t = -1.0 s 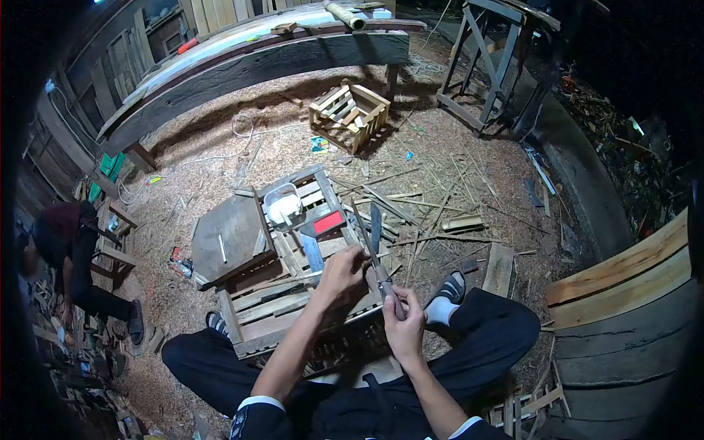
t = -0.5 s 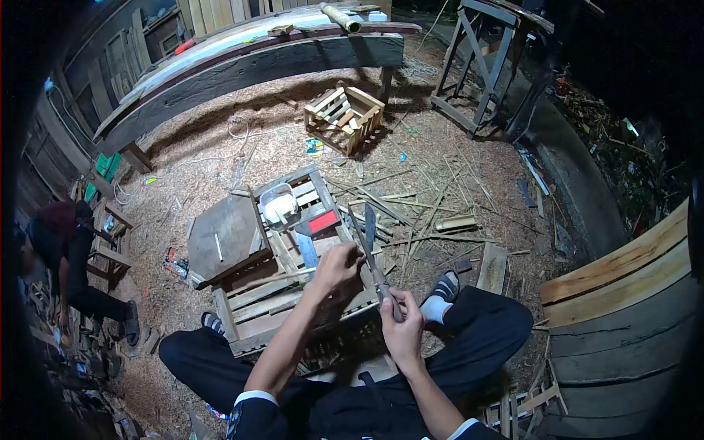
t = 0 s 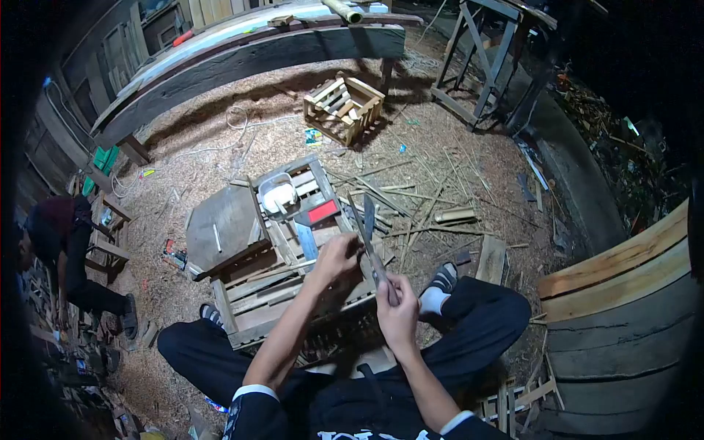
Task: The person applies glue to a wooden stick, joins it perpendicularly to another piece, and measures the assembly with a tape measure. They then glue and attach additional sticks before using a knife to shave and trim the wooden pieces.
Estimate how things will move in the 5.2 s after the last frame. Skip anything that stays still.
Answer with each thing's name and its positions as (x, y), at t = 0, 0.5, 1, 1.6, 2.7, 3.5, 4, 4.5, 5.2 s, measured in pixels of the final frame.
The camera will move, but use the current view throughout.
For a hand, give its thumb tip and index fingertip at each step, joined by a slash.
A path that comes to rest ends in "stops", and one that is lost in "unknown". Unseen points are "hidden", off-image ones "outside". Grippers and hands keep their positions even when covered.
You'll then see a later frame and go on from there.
long knife with wooden handle: (372, 255) (373, 258) (375, 264) (370, 248) (378, 262) (383, 270) (378, 258) (376, 255) (387, 277)
right hand: (382, 282)/(385, 275) (384, 284)/(388, 279) (385, 292)/(388, 287) (382, 281)/(385, 275) (391, 285)/(393, 282) (396, 293)/(399, 291) (392, 283)/(395, 279) (390, 278)/(391, 276) (400, 303)/(401, 299)

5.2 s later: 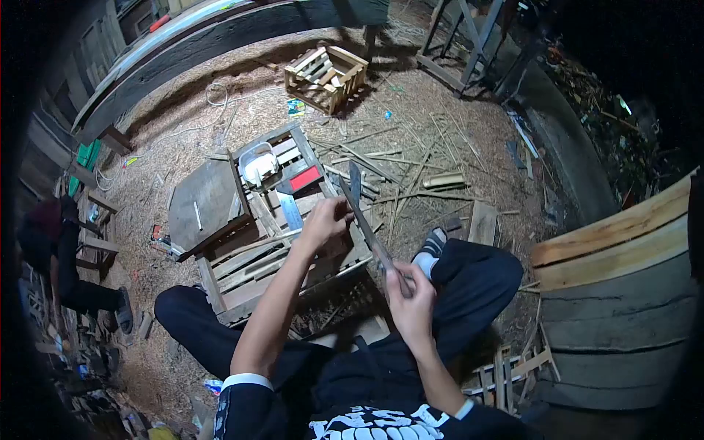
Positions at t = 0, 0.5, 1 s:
long knife with wooden handle: (374, 242) (363, 222) (363, 218)
right hand: (390, 269)/(391, 266) (378, 246)/(380, 243) (377, 239)/(379, 239)

